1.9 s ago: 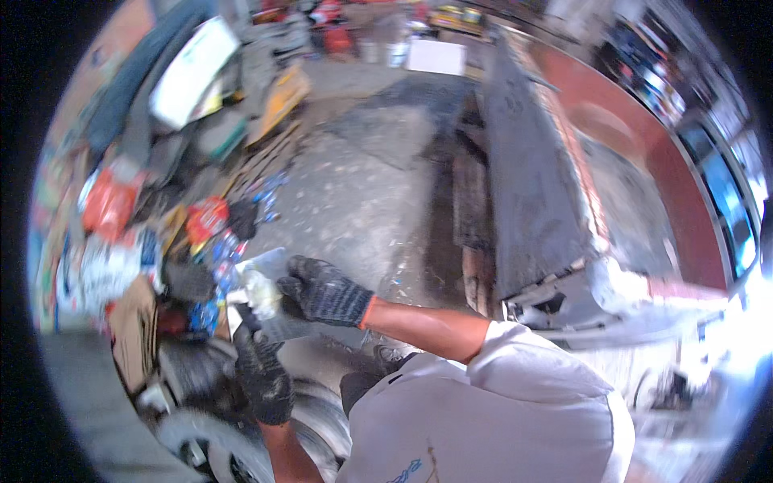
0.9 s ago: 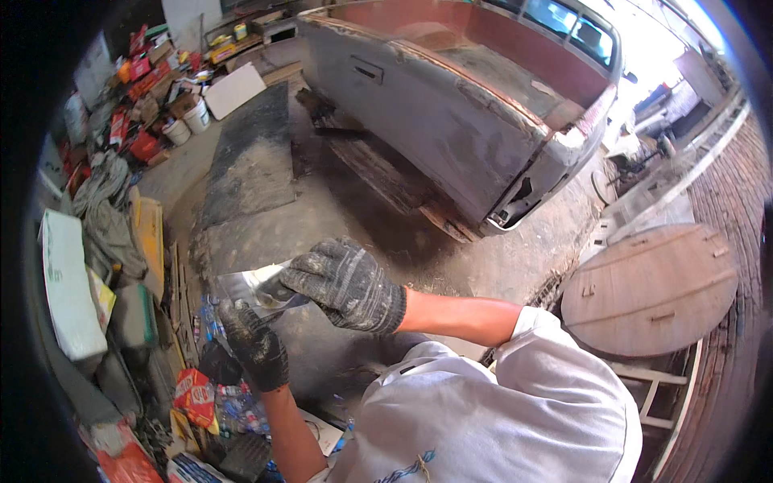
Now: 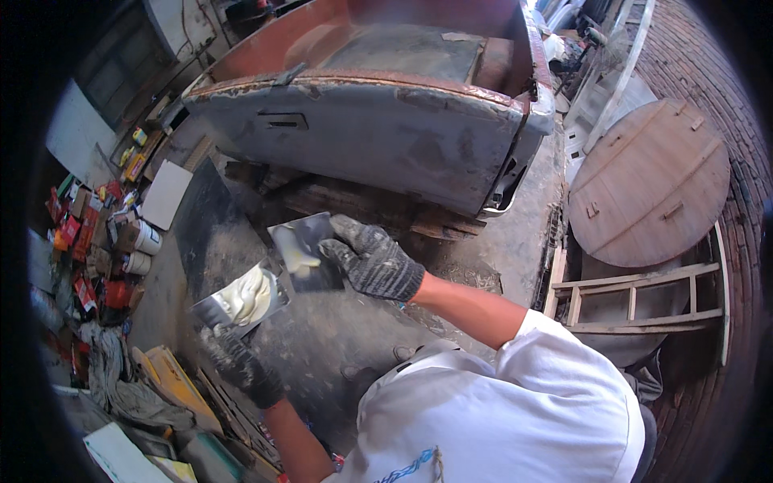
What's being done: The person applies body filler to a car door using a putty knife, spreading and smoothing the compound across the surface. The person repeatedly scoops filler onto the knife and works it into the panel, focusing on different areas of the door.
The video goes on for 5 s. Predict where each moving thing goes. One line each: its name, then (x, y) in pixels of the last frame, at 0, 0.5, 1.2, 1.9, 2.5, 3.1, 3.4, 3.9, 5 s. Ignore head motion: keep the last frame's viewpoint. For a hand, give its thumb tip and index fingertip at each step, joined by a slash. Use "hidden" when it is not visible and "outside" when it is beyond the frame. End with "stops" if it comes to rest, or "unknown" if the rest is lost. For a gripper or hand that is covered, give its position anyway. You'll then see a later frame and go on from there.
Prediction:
small steel putty scraper: (239, 303) (244, 250) (220, 231) (240, 234) (207, 228) (218, 239) (228, 253) (215, 228) (207, 233)
small steel putty scraper: (307, 252) (273, 246) (224, 211) (224, 216) (259, 231) (246, 224) (223, 224) (217, 241) (249, 243)
left hand: (230, 335)/(210, 323) (243, 274)/(238, 256) (196, 234)/(206, 229) (215, 232)/(221, 225) (192, 241)/(197, 237) (216, 262)/(212, 244) (204, 250)/(209, 243) (203, 238)/(207, 231) (194, 249)/(192, 238)
right hand: (323, 248)/(314, 234) (280, 237)/(286, 230) (244, 236)/(228, 213) (246, 244)/(227, 215) (269, 226)/(271, 218) (252, 215)/(260, 203) (232, 230)/(236, 219) (237, 257)/(218, 235) (255, 237)/(260, 233)

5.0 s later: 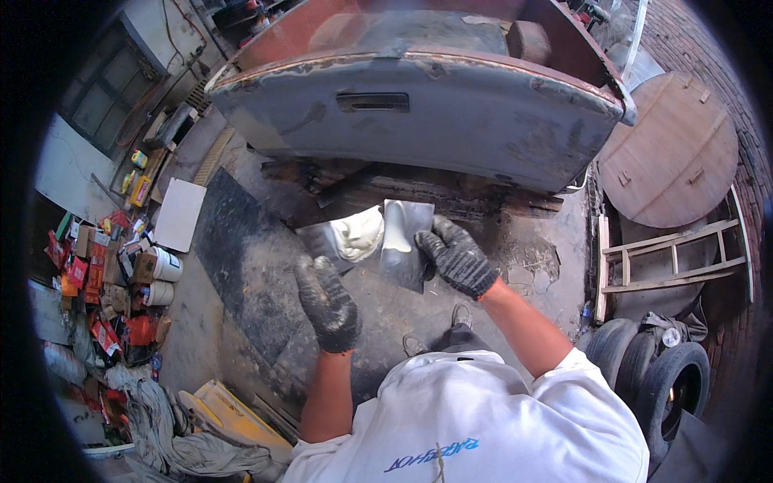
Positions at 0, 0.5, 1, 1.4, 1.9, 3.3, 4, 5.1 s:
small steel putty scraper: (341, 239) (366, 254) (356, 254) (347, 237) (360, 244) (334, 245) (354, 250) (358, 279)
small steel putty scraper: (406, 244) (398, 233) (407, 233) (379, 232) (397, 224) (371, 220) (369, 232) (387, 208)
left hand: (325, 264)/(312, 249) (363, 281)/(353, 262) (316, 259)/(321, 251) (336, 250)/(332, 239) (318, 253)/(321, 244) (306, 257)/(308, 249) (318, 258)/(321, 245) (329, 293)/(320, 274)
right hand: (420, 235)/(416, 230) (414, 224)/(410, 211) (428, 243)/(407, 221) (418, 258)/(395, 232) (447, 234)/(413, 212) (406, 247)/(384, 223) (413, 242)/(379, 219) (398, 225)/(393, 204)

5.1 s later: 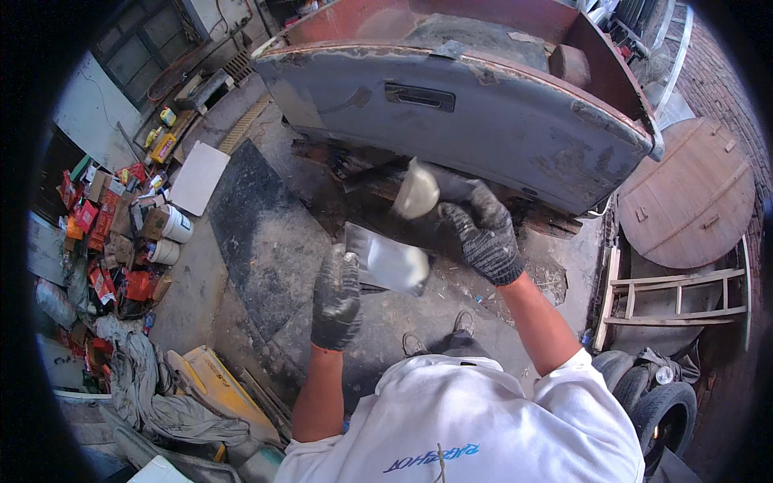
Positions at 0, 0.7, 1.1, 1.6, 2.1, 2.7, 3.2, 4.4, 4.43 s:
small steel putty scraper: (386, 260) (367, 225) (378, 235) (346, 224) (365, 234) (370, 244) (373, 214) (443, 146) (441, 147)
small steel putty scraper: (431, 193) (411, 234) (396, 212) (426, 225) (401, 233) (422, 226) (407, 235) (465, 170) (464, 169)
left hand: (356, 269)/(348, 249) (344, 234)/(342, 228) (342, 238)/(343, 228) (316, 249)/(304, 236) (367, 266)/(362, 247) (328, 248)/(323, 234) (358, 228)/(356, 215) (439, 157)/(432, 151) (438, 158)/(432, 152)
right hand: (439, 211)/(438, 191) (430, 262)/(405, 234) (432, 238)/(413, 209) (442, 221)/(440, 209) (415, 223)/(414, 212) (447, 238)/(433, 212) (442, 257)/(423, 230) (479, 167)/(476, 165) (478, 165)/(476, 162)

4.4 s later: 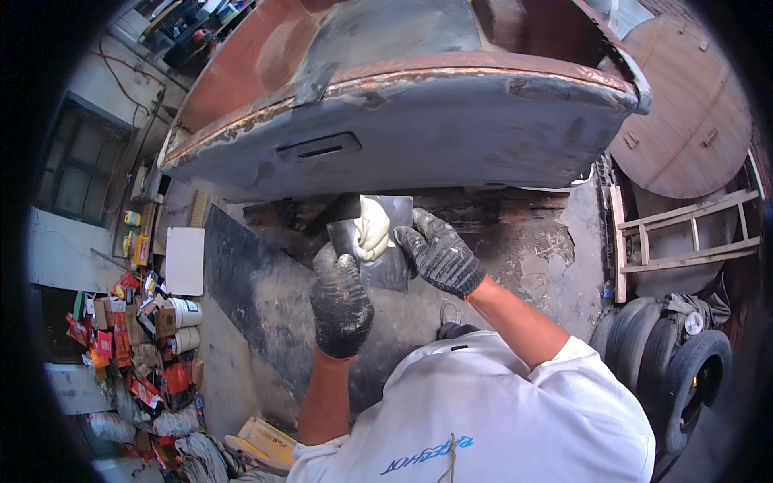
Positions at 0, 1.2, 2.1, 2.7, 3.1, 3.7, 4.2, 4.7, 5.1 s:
small steel putty scraper: (344, 238) (241, 271) (232, 282) (255, 297) (278, 299) (289, 230) (278, 226) (265, 220) (265, 220)
small steel putty scraper: (386, 242) (264, 260) (228, 241) (250, 268) (323, 258) (316, 296) (324, 280) (358, 244) (365, 243)
left hand: (344, 260)/(339, 245) (218, 291)/(214, 280) (209, 299)/(206, 291) (238, 307)/(236, 299) (256, 299)/(261, 296) (275, 236)/(284, 230) (264, 209)/(262, 192) (307, 167)/(301, 151) (334, 181)/(339, 169)
right hand: (401, 231)/(400, 223) (271, 252)/(274, 243) (233, 244)/(239, 231) (255, 263)/(261, 259) (328, 254)/(331, 252) (319, 299)/(326, 292) (329, 280)/(332, 276) (362, 247)/(365, 241) (372, 246)/(372, 242)

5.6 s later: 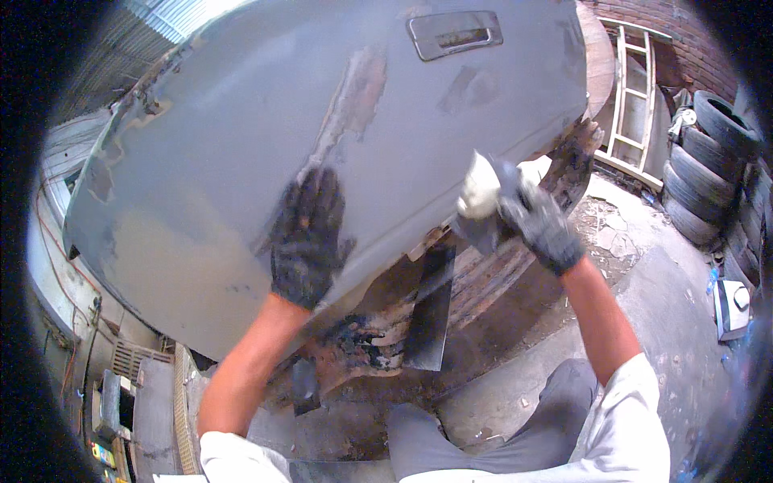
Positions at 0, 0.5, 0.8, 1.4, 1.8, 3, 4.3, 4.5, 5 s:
small steel putty scraper: (487, 202) (421, 71) (365, 63) (372, 79) (407, 107) (484, 265) (482, 362) (469, 384) (587, 355)
long dark steel spreading blade: (430, 308) (430, 308) (430, 308) (430, 308) (430, 308) (430, 308) (461, 354) (446, 366) (447, 353)
left hand: (351, 239)/(342, 186) (426, 425)/(424, 399) (415, 437)/(414, 414) (421, 446)/(417, 425) (429, 445)/(424, 423) (430, 394)/(423, 364) (418, 432)/(430, 413) (430, 403)/(437, 417) (449, 370)/(428, 351)
right hand: (498, 208)/(502, 184) (412, 57)/(425, 59) (361, 87)/(369, 80) (385, 98)/(388, 78) (426, 129)/(422, 99) (495, 269)/(502, 246) (503, 372)/(499, 357) (479, 402)/(480, 377) (594, 371)/(602, 351)

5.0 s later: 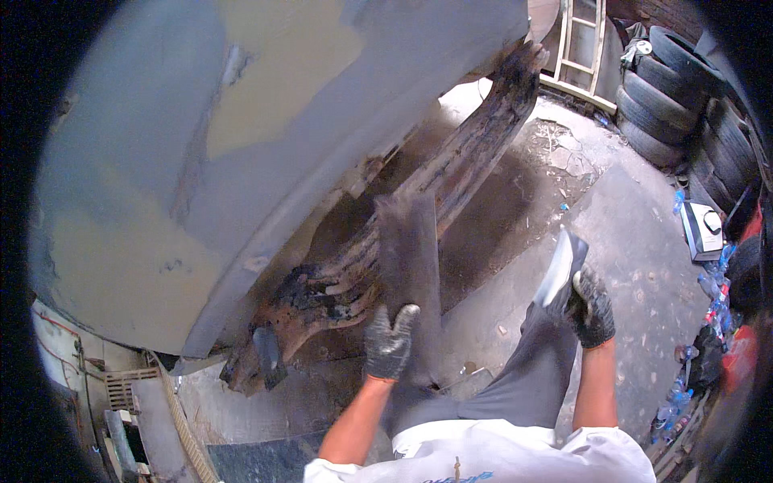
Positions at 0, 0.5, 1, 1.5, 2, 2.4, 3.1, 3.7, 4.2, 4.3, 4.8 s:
small steel putty scraper: (562, 273) (448, 288) (408, 294) (461, 264) (467, 218) (373, 148) (348, 146) (300, 204) (277, 286) (301, 246) (372, 116)
long dark steel spreading blade: (409, 290) (430, 352) (424, 324) (388, 295) (322, 82) (289, 12) (293, 19) (235, 79) (177, 170) (203, 122) (295, 20)
left hand: (415, 307)/(389, 291) (429, 335)/(443, 338) (417, 331)/(437, 337) (388, 329)/(418, 318) (306, 95)/(318, 82) (269, 5)/outside (270, 10)/outside (205, 80)/(238, 54) (143, 176)/(170, 137) (163, 137)/(191, 96) (273, 13)/outside
right hand: (572, 290)/(577, 268) (473, 304)/(450, 288) (438, 317)/(410, 305) (491, 269)/(469, 249) (449, 157)/(454, 104) (368, 107)/(373, 53) (342, 119)/(357, 58) (306, 174)/(307, 117) (270, 245)/(251, 190) (293, 214)/(286, 145) (382, 91)/(367, 49)

